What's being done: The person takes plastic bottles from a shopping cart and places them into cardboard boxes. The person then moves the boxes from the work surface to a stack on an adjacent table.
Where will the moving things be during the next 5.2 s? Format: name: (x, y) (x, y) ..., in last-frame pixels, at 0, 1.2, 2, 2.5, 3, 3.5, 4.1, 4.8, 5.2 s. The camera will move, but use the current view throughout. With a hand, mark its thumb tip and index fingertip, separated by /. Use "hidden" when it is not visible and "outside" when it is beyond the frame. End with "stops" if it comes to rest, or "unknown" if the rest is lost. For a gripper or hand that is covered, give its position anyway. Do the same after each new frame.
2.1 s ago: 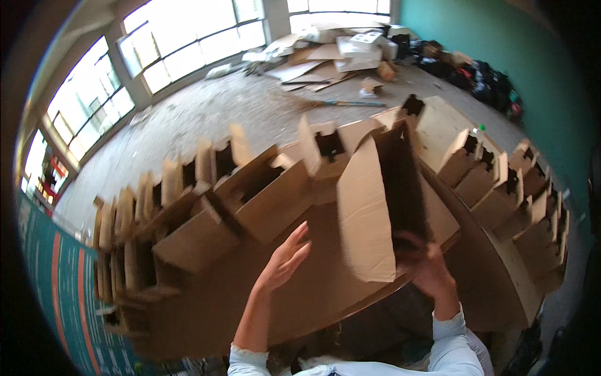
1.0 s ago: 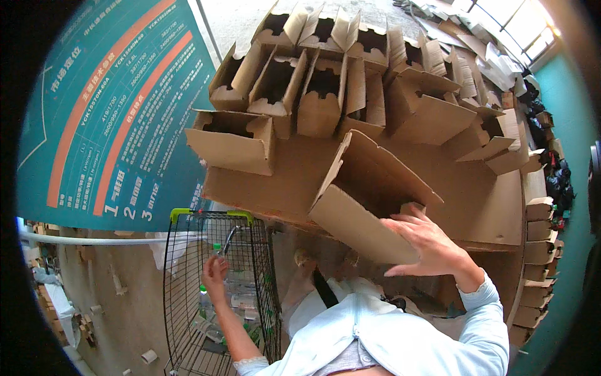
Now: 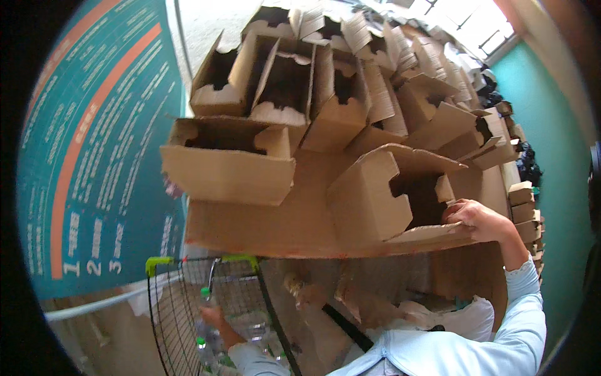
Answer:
large open cardboard box: (394, 197) (422, 201) (408, 196) (403, 196) (403, 194) (405, 195) (403, 200) (406, 196) (415, 205)
clear plastic bottle with green cap: (208, 313) (472, 193) (406, 216) hidden hidden hidden hidden hidden hidden
clear plastic bottle with green cap: hidden hidden hidden hidden hidden (218, 298) (221, 322) (201, 324) (484, 141)
left hand: (217, 303)/(199, 305) (419, 219)/(418, 178) (207, 291)/(206, 287) (259, 332)/(241, 325) (234, 310)/(235, 321) (221, 312)/(219, 311) (222, 312)/(218, 322) (198, 328)/(198, 311) (493, 201)/(445, 105)
right hand: (458, 235)/(447, 228) (444, 234)/(451, 225) (447, 231)/(450, 222) (457, 230)/(462, 222) (457, 228)/(461, 218) (448, 231)/(454, 224) (455, 236)/(462, 229) (450, 235)/(455, 227) (445, 234)/(451, 231)

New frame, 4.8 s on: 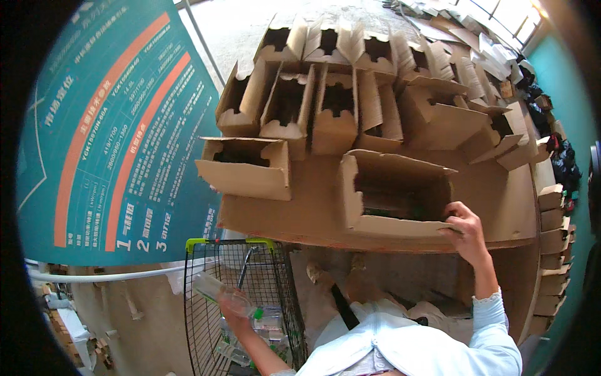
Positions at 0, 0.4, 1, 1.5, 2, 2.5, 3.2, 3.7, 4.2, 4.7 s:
large open cardboard box: (396, 195) (393, 204) (397, 198) (395, 197) (396, 195) (395, 199) (483, 194) (505, 172) stops
clear plastic bottle with green cap: (224, 295) (382, 152) (394, 209) (400, 196) hidden hidden hidden hidden hidden hidden
left hand: (220, 299)/(224, 286) (392, 206)/(367, 120) (380, 235)/(385, 226) (388, 197)/(355, 162) (358, 187)/(354, 165) (336, 229)/(347, 156) (457, 221)/(475, 172) (487, 188)/(490, 152) (491, 191)/(493, 153) (518, 183)/(518, 166)
right hand: (441, 234)/(445, 227) (431, 233)/(437, 230) (431, 237)/(437, 237) (424, 236)/(432, 209) (417, 202)/(424, 174) (418, 224)/(436, 199) (503, 204)/(496, 202) (532, 174)/(536, 173) (542, 197)/(545, 199) (551, 226)/(554, 223)

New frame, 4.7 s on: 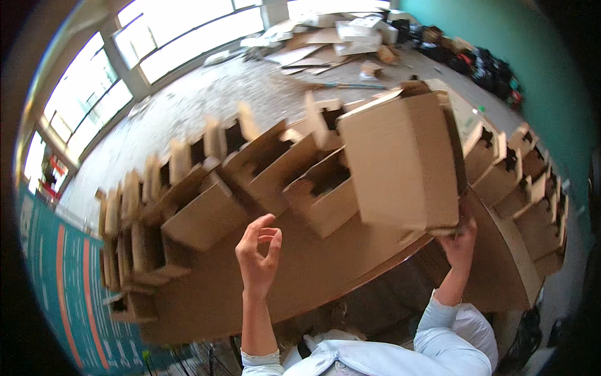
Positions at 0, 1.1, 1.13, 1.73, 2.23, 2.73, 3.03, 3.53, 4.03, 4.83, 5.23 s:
small open cardboard box: (402, 160) (193, 311) (192, 312) (195, 296) (218, 285) (223, 292) (221, 294) (198, 309) (187, 313) (187, 304) (193, 306)
clear plastic bottle with green cap: hidden hidden hidden hidden outside outside outside (133, 357) (207, 303) hidden hidden
right hand: (431, 223)/(439, 212) (221, 320)/(215, 314) (221, 321)/(216, 315) (224, 305)/(218, 302) (243, 306)/(240, 301) (244, 319)/(233, 309) (243, 319)/(229, 309) (230, 322)/(220, 316) (225, 320)/(222, 317) (213, 306)/(205, 288) (222, 322)/(229, 291)

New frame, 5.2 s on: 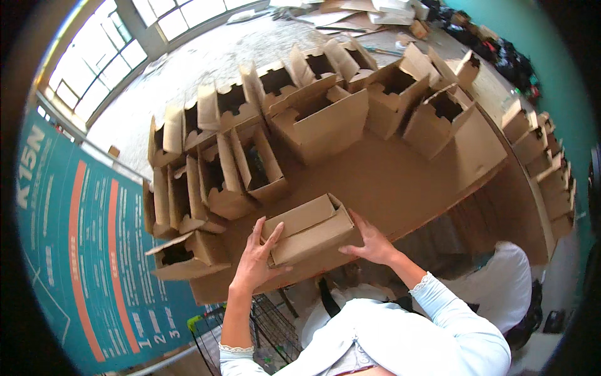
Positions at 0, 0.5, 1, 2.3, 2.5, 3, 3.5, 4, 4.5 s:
small open cardboard box: (308, 231) (354, 193) (387, 152) (392, 151) stops
wide open cardboard box: hidden (531, 144) (531, 144) (541, 134) (514, 134) (339, 224) (321, 232) (348, 217) (364, 187)
left hand: (289, 269)/(284, 223) (333, 223)/(332, 185) (362, 176)/(365, 142) (363, 183)/(368, 147) (365, 205)/(364, 174) (279, 290)/(257, 278) (283, 348)/(272, 345) (290, 362)/(283, 363) (291, 357)/(281, 355)
right hand: (342, 247)/(352, 208) (372, 210)/(389, 189) (508, 155)/(515, 148) (535, 170)/(538, 169) (521, 193)/(525, 184) (403, 244)/(392, 237) (383, 233)/(355, 206) (396, 217)/(383, 209) (421, 191)/(414, 175)

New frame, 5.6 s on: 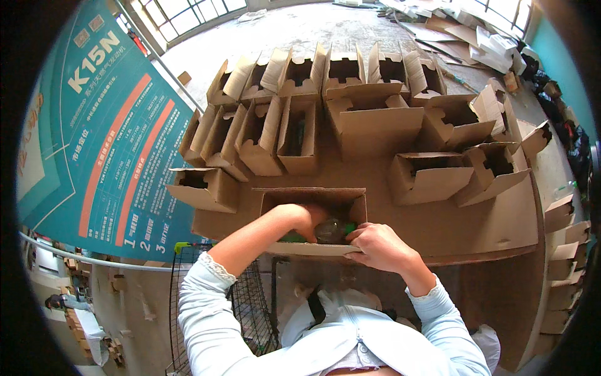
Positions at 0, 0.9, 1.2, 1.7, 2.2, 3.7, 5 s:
wide open cardboard box: (313, 221) (338, 215) (351, 215) (330, 217) (327, 226) (314, 221) (508, 207)
clear plastic bottle with green cap: hidden (241, 341) (247, 340) (213, 330) (308, 205) hidden hidden
left hand: (310, 248)/(324, 224) (270, 334)/(256, 326) (283, 333)/(269, 327) (212, 323)/(208, 320) (298, 237)/(295, 193) (260, 263)/(288, 197) (492, 232)/(483, 193)
right hand: (353, 258)/(354, 249) (369, 248)/(368, 232) (378, 250)/(378, 233) (367, 248)/(364, 234) (352, 255)/(350, 249) (351, 233)/(364, 212) (548, 195)/(555, 193)

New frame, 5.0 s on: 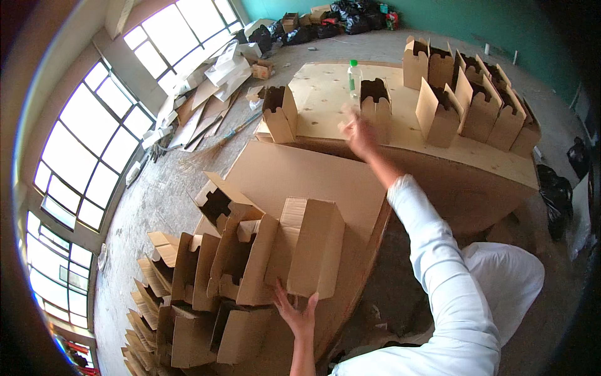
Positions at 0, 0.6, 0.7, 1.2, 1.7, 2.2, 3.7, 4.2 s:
narrow open cardboard box: (376, 110) (391, 114) (394, 110) outside outside outside outside outside
left hand: (317, 295)/(273, 282) (316, 297)/(284, 282) (308, 319)/(287, 303) outside outside outside unknown
right hand: (335, 137)/(338, 122) (389, 133)/(394, 131) (392, 141)/(396, 143) outside outside outside outside outside

